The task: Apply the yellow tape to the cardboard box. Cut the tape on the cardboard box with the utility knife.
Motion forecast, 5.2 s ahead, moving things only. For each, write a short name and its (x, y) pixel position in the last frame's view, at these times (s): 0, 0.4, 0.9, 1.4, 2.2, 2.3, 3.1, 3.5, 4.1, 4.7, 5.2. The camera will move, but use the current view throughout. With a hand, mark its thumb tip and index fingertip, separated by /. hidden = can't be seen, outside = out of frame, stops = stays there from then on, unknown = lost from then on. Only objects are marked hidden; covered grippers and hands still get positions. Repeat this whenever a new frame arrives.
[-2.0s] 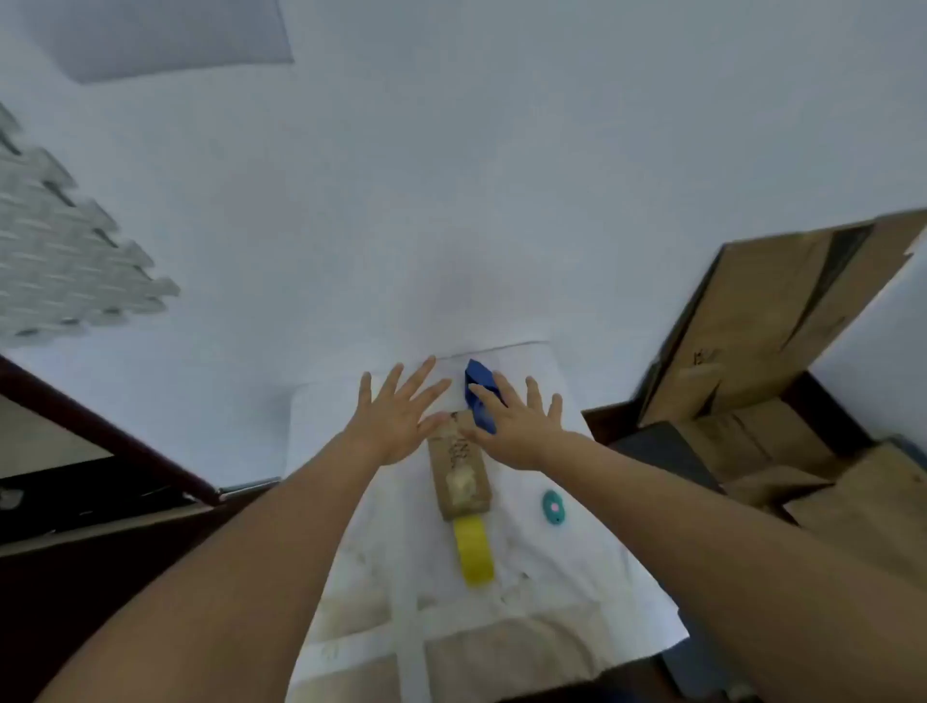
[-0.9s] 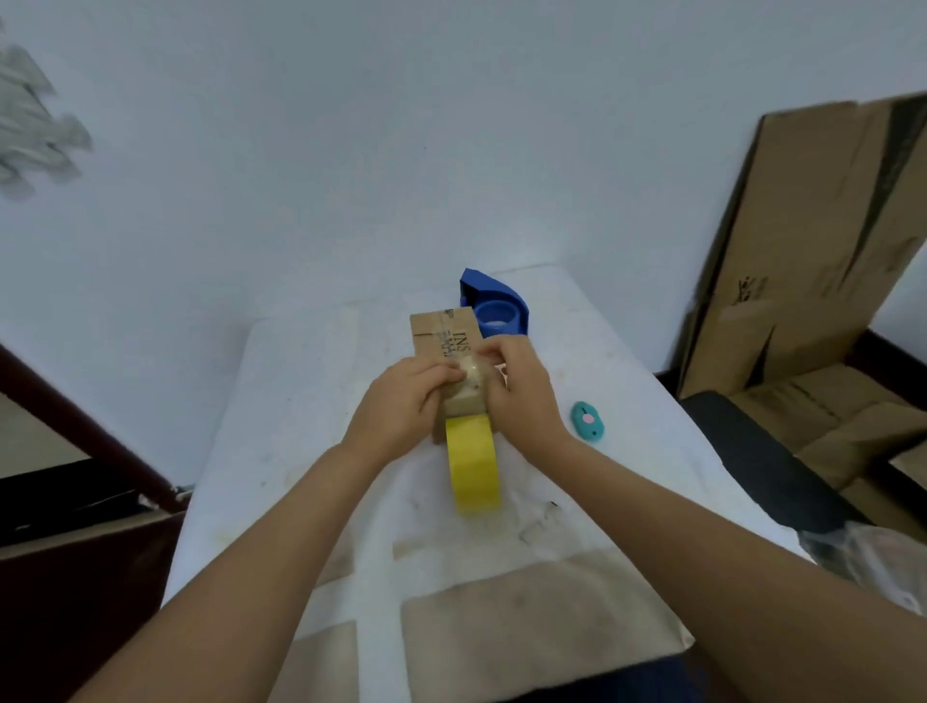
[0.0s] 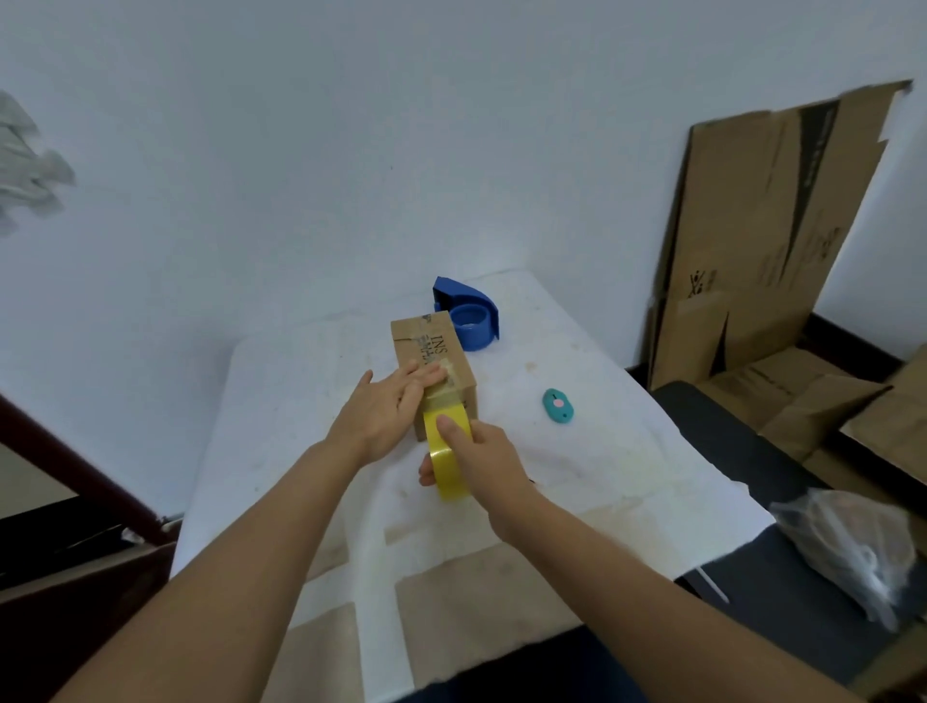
yellow tape roll: (450, 452) (455, 462) (458, 477) (454, 474) (455, 466) (455, 466) (455, 466) (453, 464) (439, 475) (436, 495) (432, 497)
small teal utility knife: (558, 406) (558, 406) (558, 406) (558, 406) (541, 403) (541, 395) (451, 363) (466, 368) (458, 363) stops
left hand: (413, 377)/(446, 368) (412, 377)/(445, 369) (435, 376)/(443, 369) (444, 393)/(444, 367) (446, 403)/(446, 367) (447, 403)/(448, 367) (389, 382)/(393, 393) (449, 412)/(463, 437) (448, 423)/(448, 455) (449, 434)/(444, 469) (445, 438)/(447, 450)
right hand: (442, 415)/(429, 437) (446, 420)/(432, 447) (445, 424)/(438, 451) (453, 410)/(447, 451) (536, 397)/(548, 395) (537, 386)/(547, 388) (461, 372)/(436, 377) (451, 394)/(443, 379) (445, 416)/(441, 387) stops

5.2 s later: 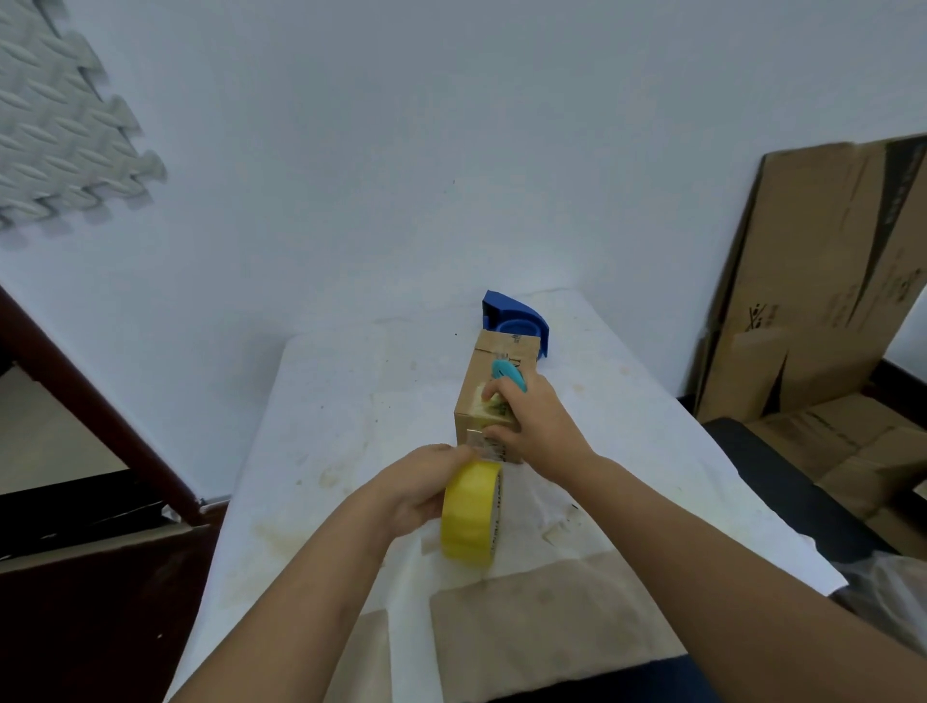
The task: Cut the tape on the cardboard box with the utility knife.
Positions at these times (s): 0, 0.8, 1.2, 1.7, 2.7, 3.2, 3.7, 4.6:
yellow tape roll: (471, 512) (470, 533) (474, 533) stops
small teal utility knife: (508, 375) (509, 376) (516, 370) (552, 414) (504, 442) (493, 450) (488, 452) (479, 449)
right hand: (485, 425)/(487, 394) (486, 427)/(488, 396) (485, 407)/(487, 388) (553, 413)/(538, 400) (495, 440)/(501, 435) (489, 444)/(492, 439) (486, 447)/(481, 435) (473, 451)/(470, 438)

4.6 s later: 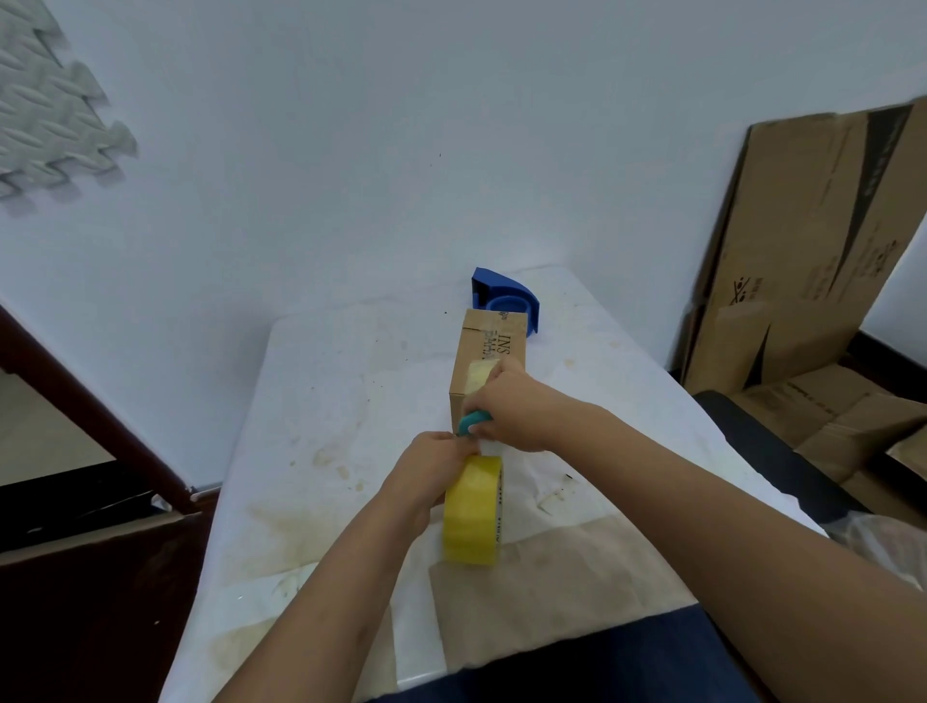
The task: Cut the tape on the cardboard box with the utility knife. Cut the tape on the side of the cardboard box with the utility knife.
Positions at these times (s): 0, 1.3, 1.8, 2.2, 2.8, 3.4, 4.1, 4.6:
yellow tape roll: (474, 510) (602, 449) (642, 423) (641, 415) stops
small teal utility knife: (474, 422) (632, 401) (667, 380) (610, 391) (556, 366) (525, 371) (533, 379) (532, 382)
left hand: (478, 436)/(476, 448) (589, 410)/(584, 401) (610, 412)/(618, 390) (558, 390)/(579, 381) (473, 368)/(485, 357) (486, 388)/(495, 360) (496, 406)/(493, 374) (492, 441)/(492, 375)
right hand: (468, 425)/(464, 412) (597, 399)/(594, 387) (643, 381)/(640, 378) (601, 392)/(602, 386) (545, 363)/(535, 361) (503, 374)/(497, 369) (504, 379)/(501, 376) (504, 379)/(502, 375)

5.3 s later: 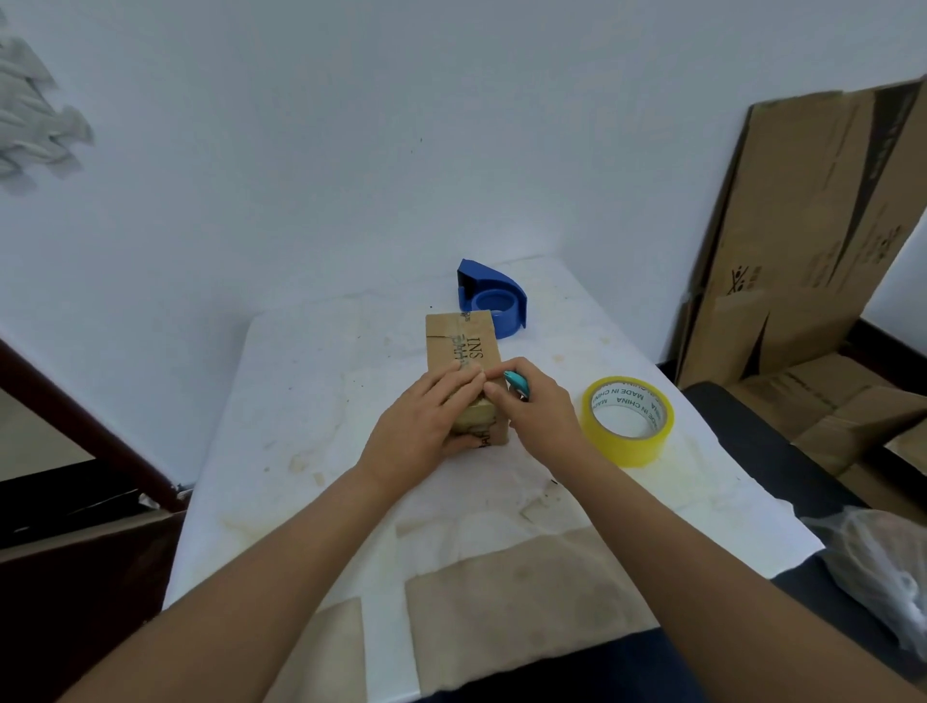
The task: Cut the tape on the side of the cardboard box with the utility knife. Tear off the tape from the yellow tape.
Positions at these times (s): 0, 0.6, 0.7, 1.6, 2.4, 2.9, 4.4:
yellow tape roll: (627, 420) (627, 420) (627, 420) (621, 416) (619, 431) (573, 466) (569, 467)
small teal utility knife: (517, 384) (514, 383) (514, 384) (618, 421) (674, 418) (624, 441) (634, 423)
left hand: (474, 439)/(478, 376) (456, 434)/(482, 374) (456, 435)/(482, 372) (561, 404)/(578, 343) (588, 387)/(592, 375) (582, 404)/(602, 377) (563, 421)/(566, 412)
right hand: (487, 380)/(486, 376) (485, 379)/(489, 374) (485, 379)/(488, 374) (593, 428)/(610, 414) (635, 410)/(643, 417) (577, 438)/(577, 410) (598, 416)/(585, 408)

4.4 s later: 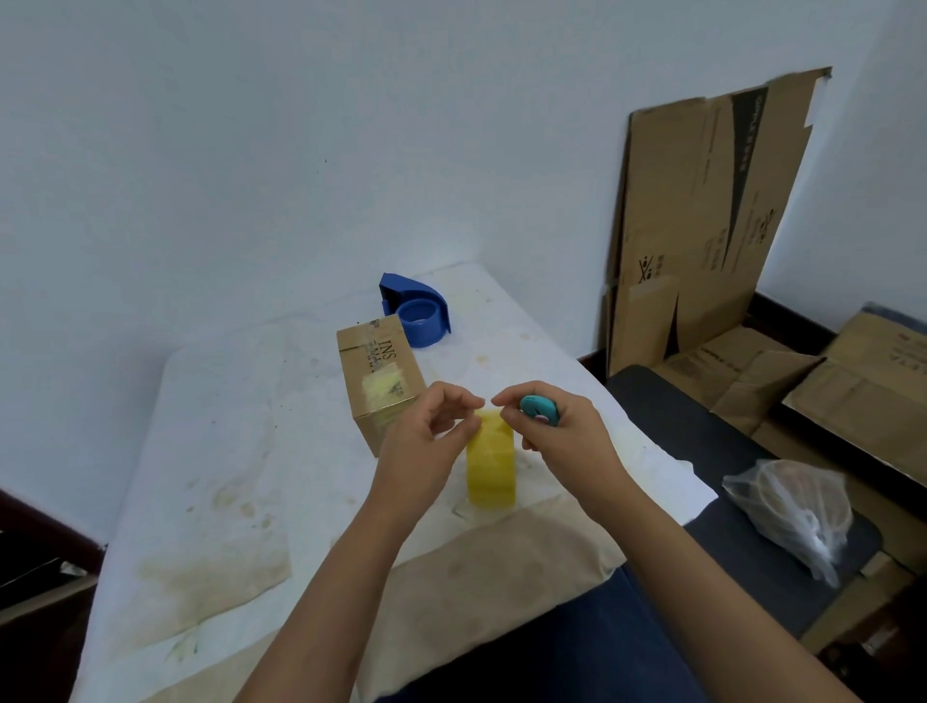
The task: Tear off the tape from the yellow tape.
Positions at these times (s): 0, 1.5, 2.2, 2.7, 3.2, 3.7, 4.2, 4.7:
yellow tape roll: (491, 459) (501, 463) (501, 463) (490, 469) (506, 483) (514, 401) (501, 403) (501, 403)
small teal utility knife: (539, 409) (535, 413) (539, 425) (525, 429) (527, 434) (506, 403) (504, 363) (485, 392)
left hand: (476, 416)/(478, 407) (482, 417)/(487, 402) (479, 410)/(480, 406) (468, 431)/(470, 421) (468, 459)/(491, 431) (425, 419)/(448, 396) (384, 410)/(409, 394) (368, 421)/(394, 403)
right hand: (508, 407)/(494, 401) (508, 414)/(496, 411) (502, 420)/(509, 393) (487, 431)/(496, 408) (486, 428)/(503, 443) (497, 405)/(510, 397) (484, 349)/(502, 370) (499, 372)/(479, 372)

